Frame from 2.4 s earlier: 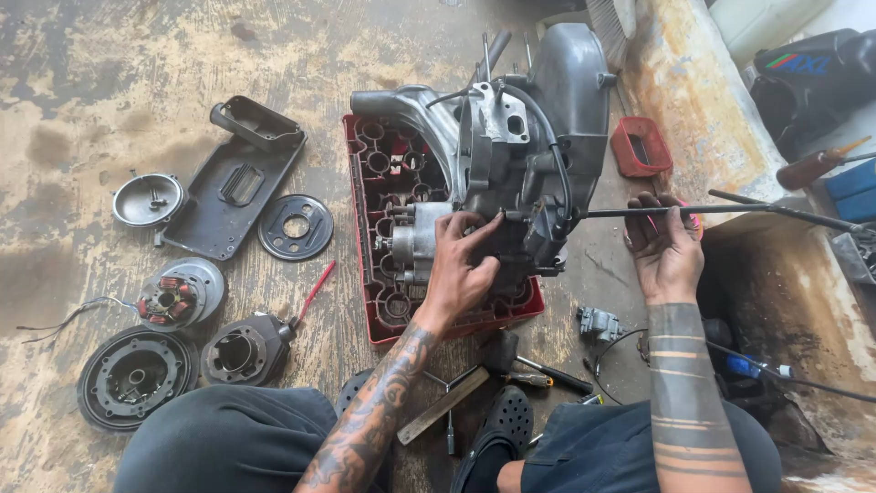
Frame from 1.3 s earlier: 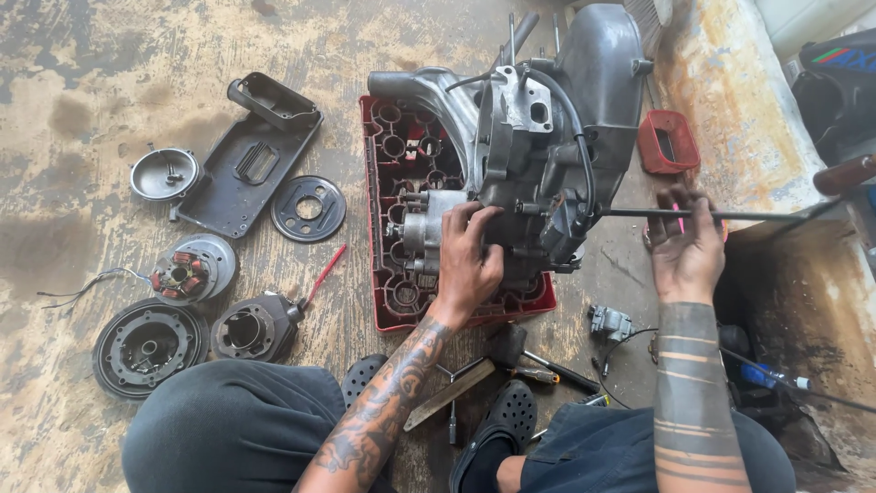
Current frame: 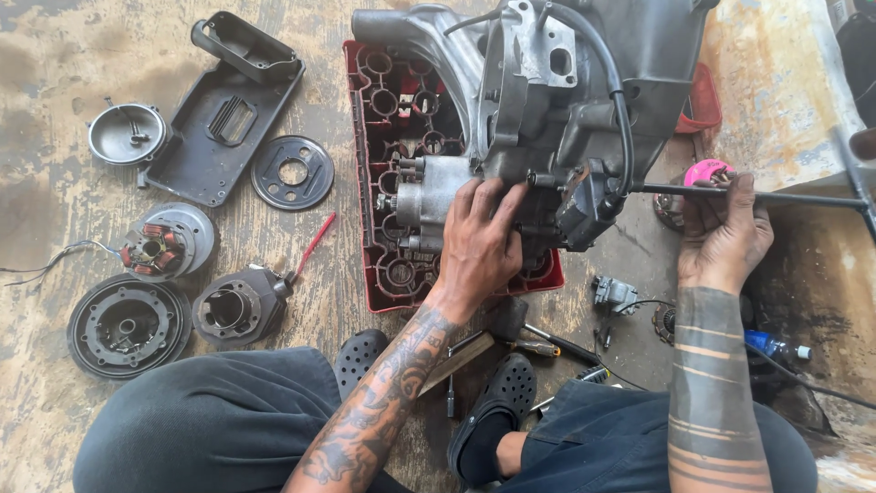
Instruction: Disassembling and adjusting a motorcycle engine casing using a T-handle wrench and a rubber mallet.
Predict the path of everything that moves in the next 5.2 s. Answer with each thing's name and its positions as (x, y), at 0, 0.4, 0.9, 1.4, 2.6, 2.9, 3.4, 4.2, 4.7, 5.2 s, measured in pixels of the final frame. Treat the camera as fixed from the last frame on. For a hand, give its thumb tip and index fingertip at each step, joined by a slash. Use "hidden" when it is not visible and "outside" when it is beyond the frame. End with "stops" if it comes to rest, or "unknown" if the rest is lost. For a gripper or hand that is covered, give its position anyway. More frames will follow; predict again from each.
black T-handle wrench: (746, 196) (747, 187) (748, 193) (752, 186) (758, 203) (767, 191) (769, 196) (756, 197) (763, 201) (736, 215)
left hand: (504, 229)/(521, 185) (498, 229)/(503, 206) (510, 236)/(526, 180) (503, 241)/(533, 184) (686, 184)/(687, 200) (708, 182)/(701, 188) (703, 185)/(705, 198) (698, 195)/(722, 186) (708, 193)/(709, 196) (689, 200)/(690, 204)
right hand: (746, 173)/(731, 186) (736, 182)/(729, 170) (742, 171)/(722, 185) (751, 176)/(747, 181) (854, 198)/(863, 217) (832, 204)/(808, 204) (857, 216)/(869, 171) (830, 185)/(831, 190) (837, 242)/(847, 181) (824, 251)/(835, 198)

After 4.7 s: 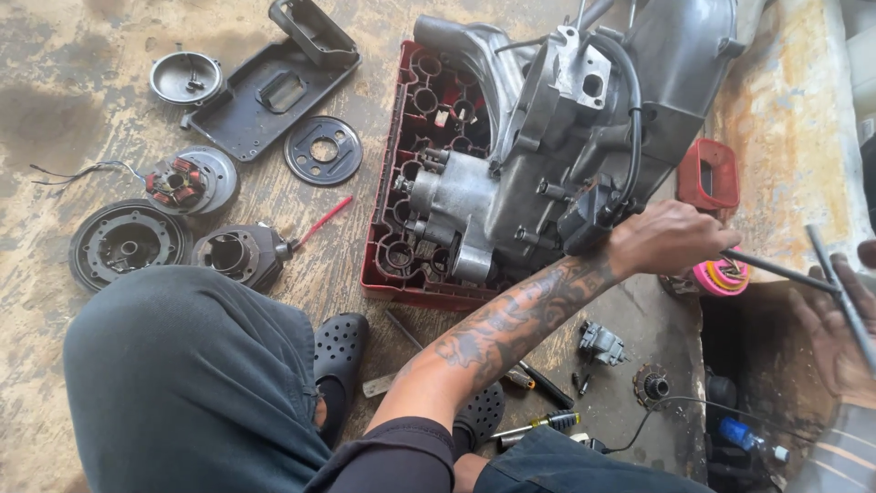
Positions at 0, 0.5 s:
black T-handle wrench: (760, 264) (732, 273)
left hand: (708, 242)/(708, 245) (689, 247)/(690, 250)
right hand: (825, 322)/(843, 265) (811, 326)/(829, 277)

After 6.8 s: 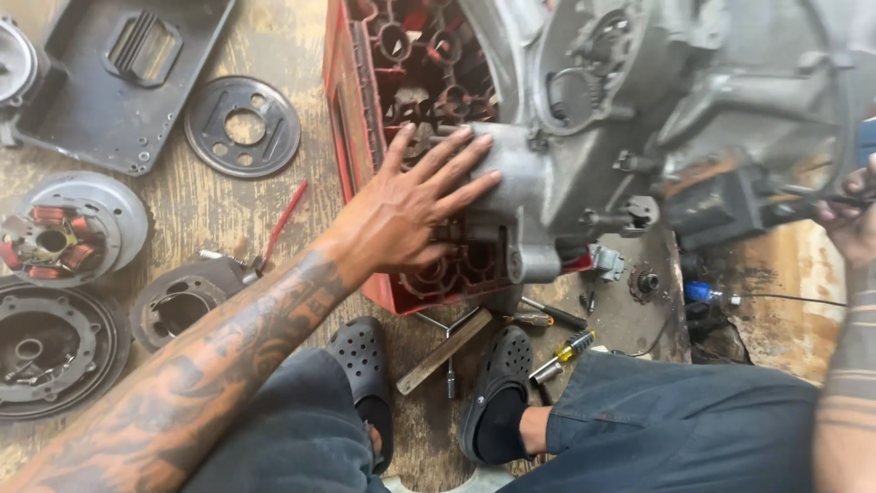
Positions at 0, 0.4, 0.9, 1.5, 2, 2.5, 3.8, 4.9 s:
black T-handle wrench: hidden (791, 229) outside outside (343, 322) (392, 296) stops
black rubber mallet: (527, 304) (527, 304) (527, 304) (527, 304) (527, 304) (527, 304) (521, 298) (436, 351)
left hand: (454, 254)/(502, 169) (441, 274)/(474, 203) (513, 417)/(483, 371) (232, 488)/(172, 329) outside/(215, 382) outside/(262, 351) (474, 417)/(408, 324) (591, 453)/(460, 353)

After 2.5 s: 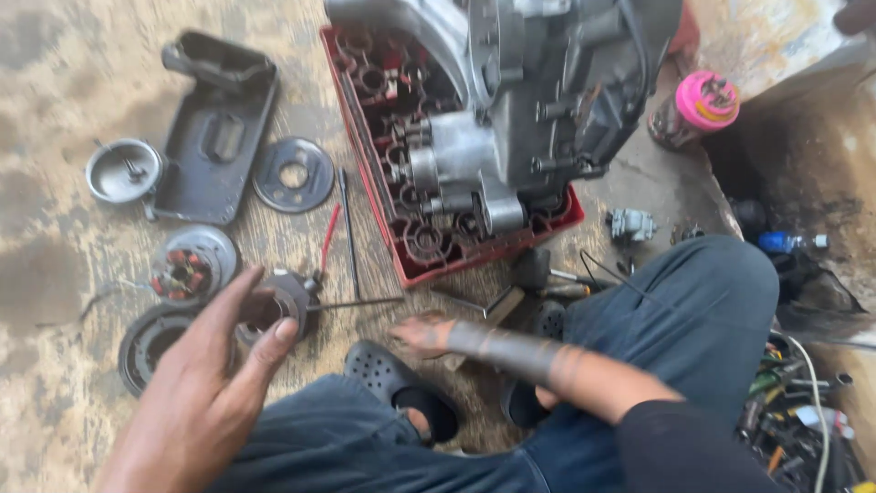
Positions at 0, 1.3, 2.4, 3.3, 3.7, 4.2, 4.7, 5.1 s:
black rubber mallet: (554, 273) (550, 277) (444, 314) (477, 198) (485, 209) (771, 135) (672, 155) (669, 144)
left hand: (288, 329)/(262, 268) (408, 306)/(366, 258) (482, 311)/(405, 273) (417, 266)/(402, 227) (431, 265)/(417, 214) (454, 276)/(456, 213) (461, 227)/(455, 146) (466, 229)/(456, 138)
right hand: (402, 350)/(400, 337) (548, 283)/(560, 270) (466, 342)/(463, 328) (508, 258)/(488, 259) (554, 279)/(527, 286) (757, 223)/(720, 232) (685, 212)/(659, 225) (680, 201)/(653, 214)

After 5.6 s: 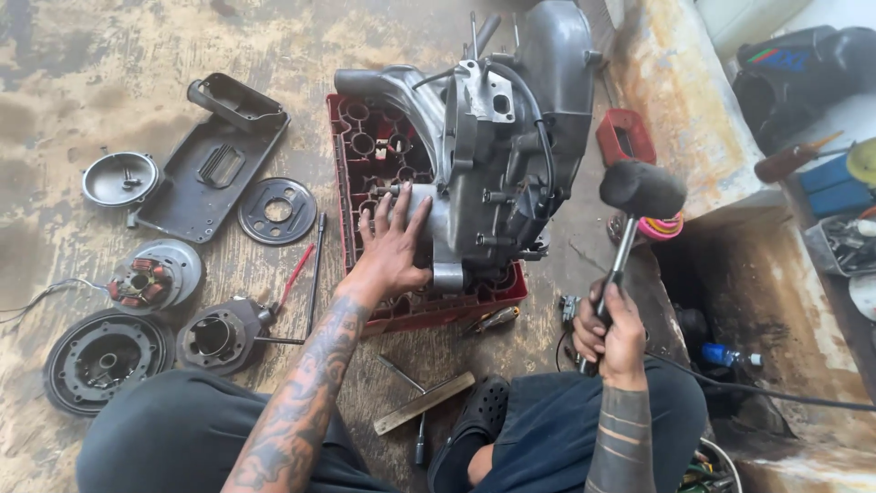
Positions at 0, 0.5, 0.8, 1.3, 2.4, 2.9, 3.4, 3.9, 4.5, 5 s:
black rubber mallet: (627, 240) (611, 274) (617, 268) (579, 273) (485, 352) (487, 342) (497, 346) (510, 337) (498, 322) (497, 346)
left hand: (423, 276)/(428, 198) (422, 277)/(427, 200) (423, 276)/(427, 199) (423, 277)/(427, 201) (407, 242)/(391, 190) (392, 241)/(381, 210) (389, 239)/(377, 210) (387, 238)/(375, 211) (389, 240)/(376, 212) (289, 197)/(295, 189)
right hand: (607, 286)/(587, 297) (602, 292)/(587, 303) (606, 299)/(593, 308) (582, 306)/(570, 315) (484, 393)/(482, 387) (487, 377)/(496, 370) (491, 376)/(500, 371) (498, 368)/(509, 366) (496, 366)/(506, 369) (492, 381)/(500, 389)

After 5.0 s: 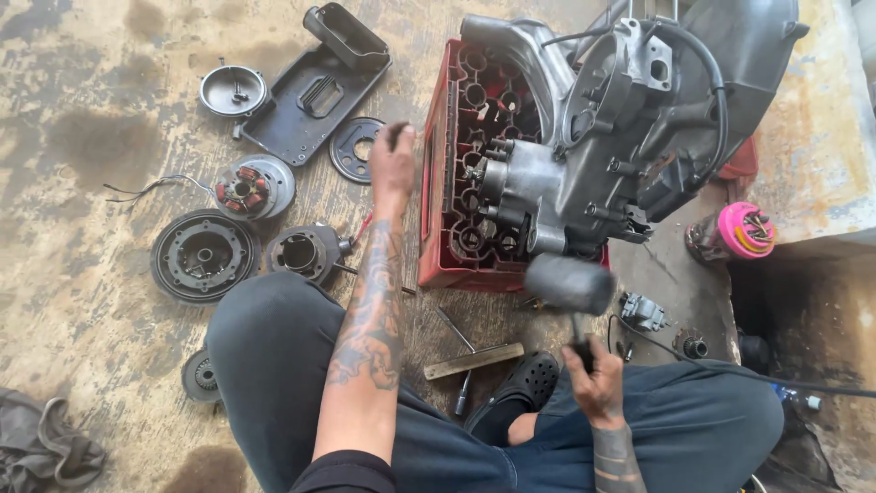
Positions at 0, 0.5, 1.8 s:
black rubber mallet: (576, 318) (518, 347) (535, 333)
left hand: (410, 130)/(413, 124) (367, 97)/(375, 98) (429, 119)/(432, 115)
right hand: (563, 350)/(567, 360) (538, 365)/(542, 354) (657, 330)/(661, 333)

